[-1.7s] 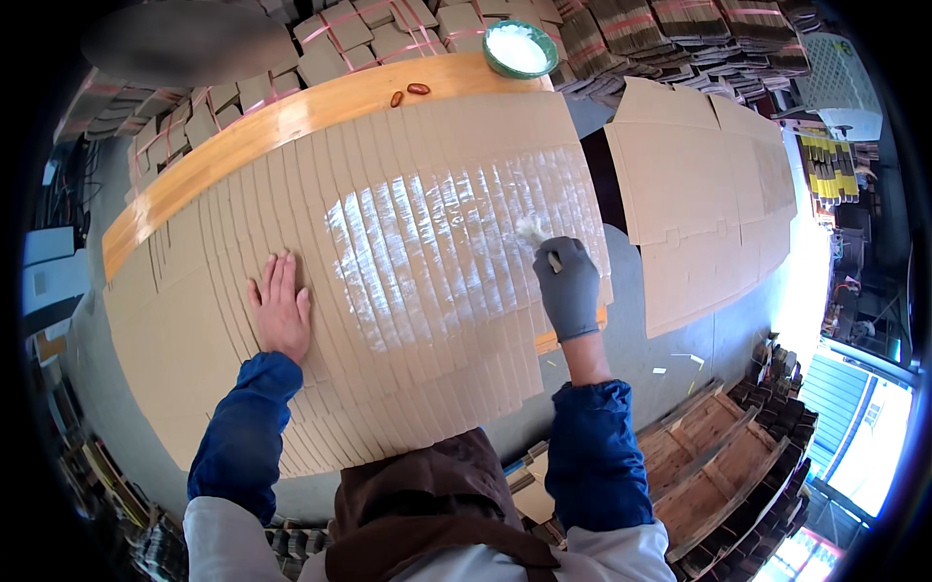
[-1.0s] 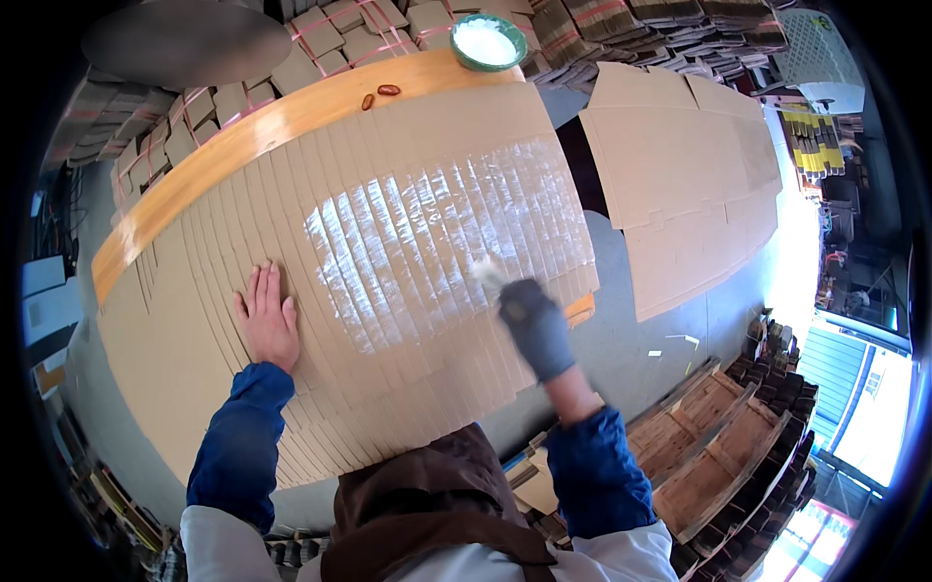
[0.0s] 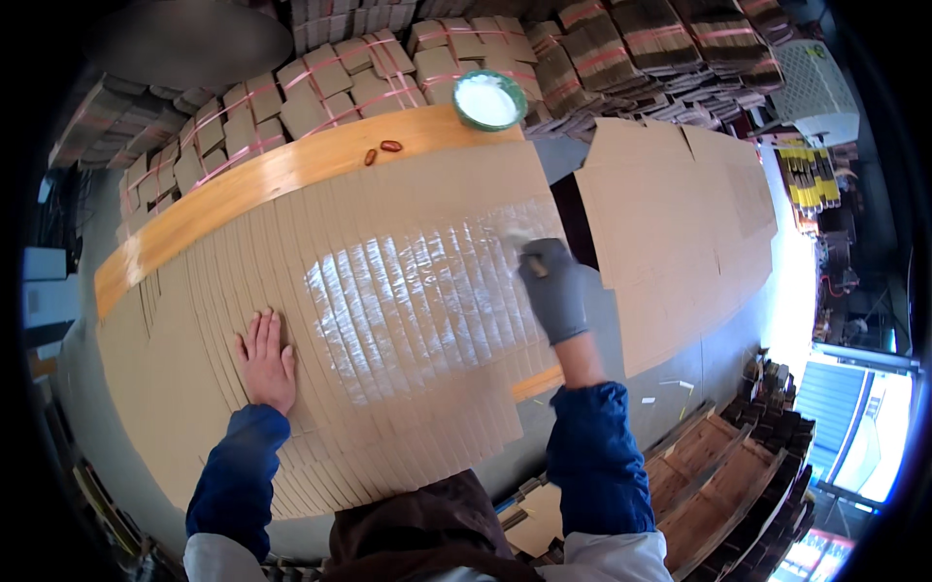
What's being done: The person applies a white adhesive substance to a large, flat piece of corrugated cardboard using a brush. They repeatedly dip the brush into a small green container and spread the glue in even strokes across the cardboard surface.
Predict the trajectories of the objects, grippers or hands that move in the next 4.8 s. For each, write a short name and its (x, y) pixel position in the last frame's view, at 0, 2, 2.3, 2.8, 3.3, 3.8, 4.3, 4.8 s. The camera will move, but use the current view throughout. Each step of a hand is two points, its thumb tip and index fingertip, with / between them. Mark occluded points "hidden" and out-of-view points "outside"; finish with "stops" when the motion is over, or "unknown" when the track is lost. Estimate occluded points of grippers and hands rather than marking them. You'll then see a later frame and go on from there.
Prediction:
wooden-handled glue brush: (527, 252) (470, 220) (460, 226) (532, 206) (451, 255) (437, 299) (412, 363) (428, 353)
right hand: (517, 264)/(522, 255) (467, 199)/(470, 201) (473, 204)/(477, 205) (530, 196)/(531, 196) (455, 279)/(455, 274) (456, 318)/(453, 314) (436, 380)/(430, 372) (448, 362)/(447, 359)

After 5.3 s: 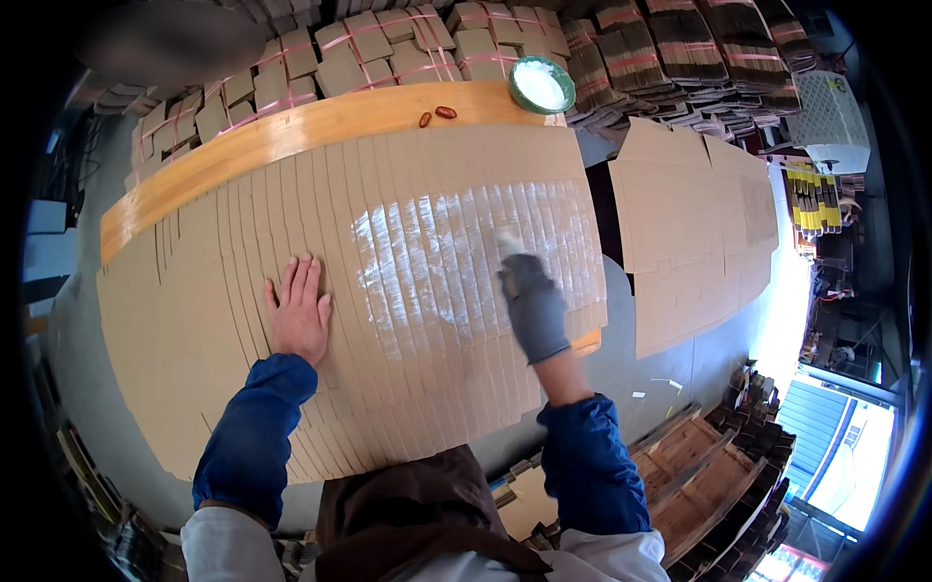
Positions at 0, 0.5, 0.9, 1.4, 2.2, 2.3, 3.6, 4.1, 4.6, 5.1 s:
wooden-handled glue brush: (510, 249) (516, 234) (566, 267) (544, 327) (516, 272) (568, 235) (600, 194) (596, 190) (613, 222) (623, 280)
right hand: (505, 276)/(506, 265) (531, 241)/(532, 236) (560, 281)/(557, 273) (549, 353)/(546, 341) (538, 298)/(534, 287) (558, 263)/(558, 254) (597, 200)/(599, 195) (588, 196)/(590, 191) (614, 227)/(615, 223) (630, 283)/(628, 280)

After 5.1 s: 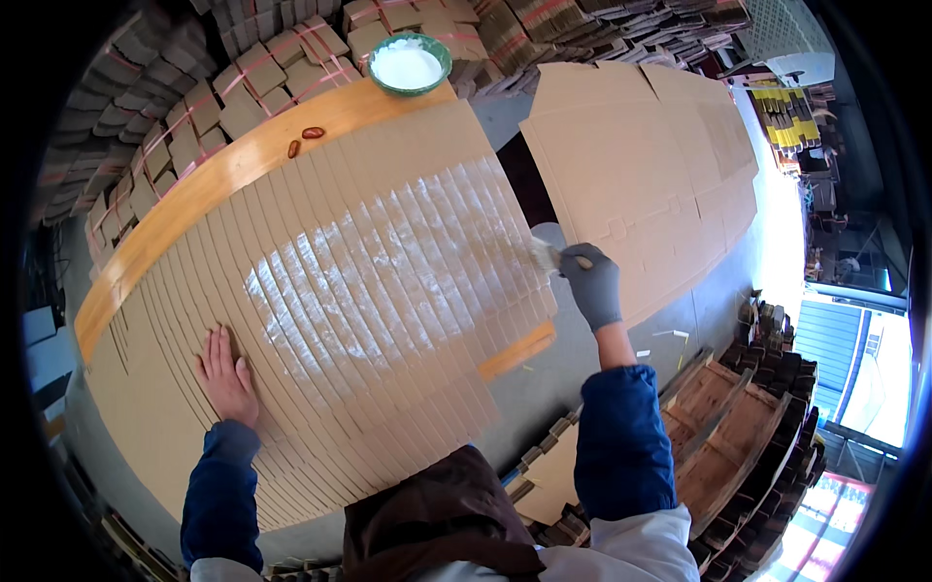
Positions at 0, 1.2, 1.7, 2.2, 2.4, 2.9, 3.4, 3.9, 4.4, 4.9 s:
wooden-handled glue brush: (555, 258) (377, 204) (395, 71) (363, 436) (344, 490) (321, 498) (319, 496) (338, 483) (321, 481) (312, 481)
left hand: (234, 362)/(220, 330) (258, 357)/(235, 325) (246, 365)/(225, 334) (210, 347)/(207, 319) (198, 329)/(203, 316) (201, 323)/(204, 316) (141, 324)/(140, 305) (184, 274)/(190, 262) (182, 271)/(185, 266) (181, 275)/(183, 269)
right hand: (564, 259)/(562, 256) (379, 192)/(382, 193) (441, 42)/(431, 48) (344, 373)/(345, 376) (320, 444)/(320, 435) (295, 460)/(294, 445) (292, 456)/(293, 445) (316, 475)/(318, 470) (303, 478)/(306, 477) (297, 474)/(303, 462)

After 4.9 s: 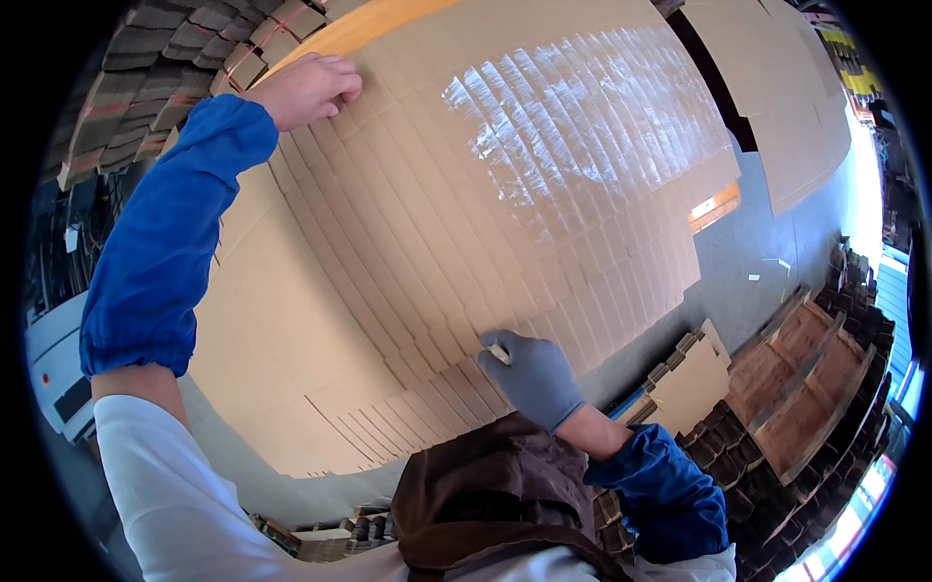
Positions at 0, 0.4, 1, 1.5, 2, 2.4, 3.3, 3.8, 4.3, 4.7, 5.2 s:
wooden-handled glue brush: (504, 362) (514, 359) (504, 355) (500, 356) (501, 355) (501, 354) (516, 348) (495, 359) (489, 363) (496, 363) (484, 364)
left hand: (332, 109)/(341, 97) (329, 112)/(339, 96) (334, 115)/(339, 107) (336, 109)/(337, 107) (339, 109)/(337, 106) (339, 109)/(337, 106) (340, 103)/(341, 106) (316, 141)/(333, 124) (327, 135)/(338, 121) (326, 136)/(336, 124) (328, 129)/(332, 127)
right hand: (486, 353)/(491, 339) (486, 350)/(483, 349) (481, 350)/(485, 343) (482, 350)/(486, 345) (477, 350)/(487, 344) (478, 347)/(488, 341) (493, 342)/(502, 335) (471, 352)/(478, 347) stops

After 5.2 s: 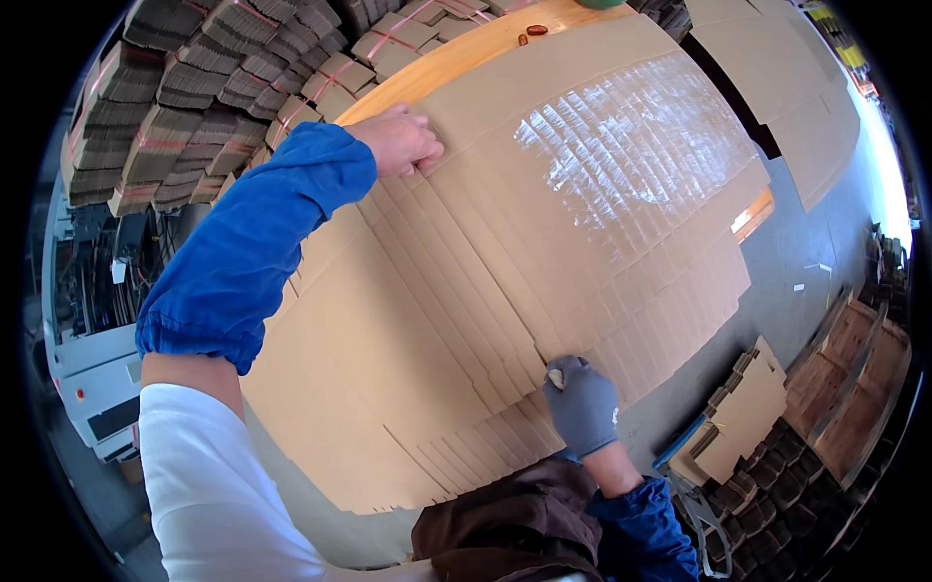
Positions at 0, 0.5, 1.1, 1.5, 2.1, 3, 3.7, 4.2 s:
wooden-handled glue brush: (565, 384) (563, 385) (574, 396) (576, 393) (585, 390) (552, 378) stops
left hand: (406, 170)/(411, 167) (409, 167)/(409, 168) (413, 166)/(410, 168) (413, 161)/(413, 166) (408, 172)/(408, 167) (399, 194)/(408, 183) stops

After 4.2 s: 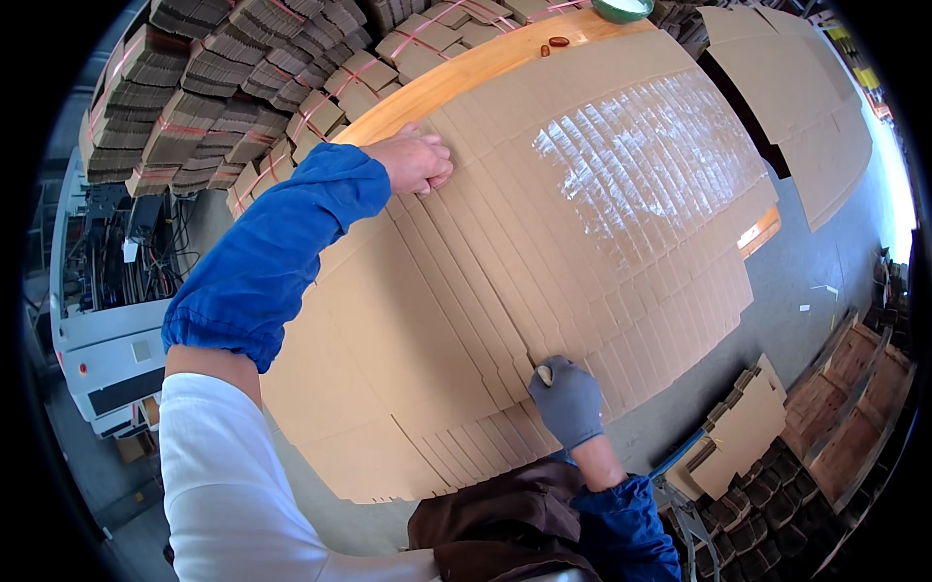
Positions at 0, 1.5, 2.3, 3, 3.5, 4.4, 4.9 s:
wooden-handled glue brush: (550, 380) (614, 373) (819, 251) outside outside outside (654, 68)
left hand: (423, 190)/(422, 184) (409, 273)/(408, 255) (439, 298)/(425, 278) (427, 333)/(410, 308) (428, 335)/(414, 310) (425, 338)/(410, 314) (431, 322)/(412, 298)
right hand: (537, 374)/(544, 373) (595, 365)/(609, 364) (842, 243)/(830, 246) outside outside outside (692, 46)/(676, 53)

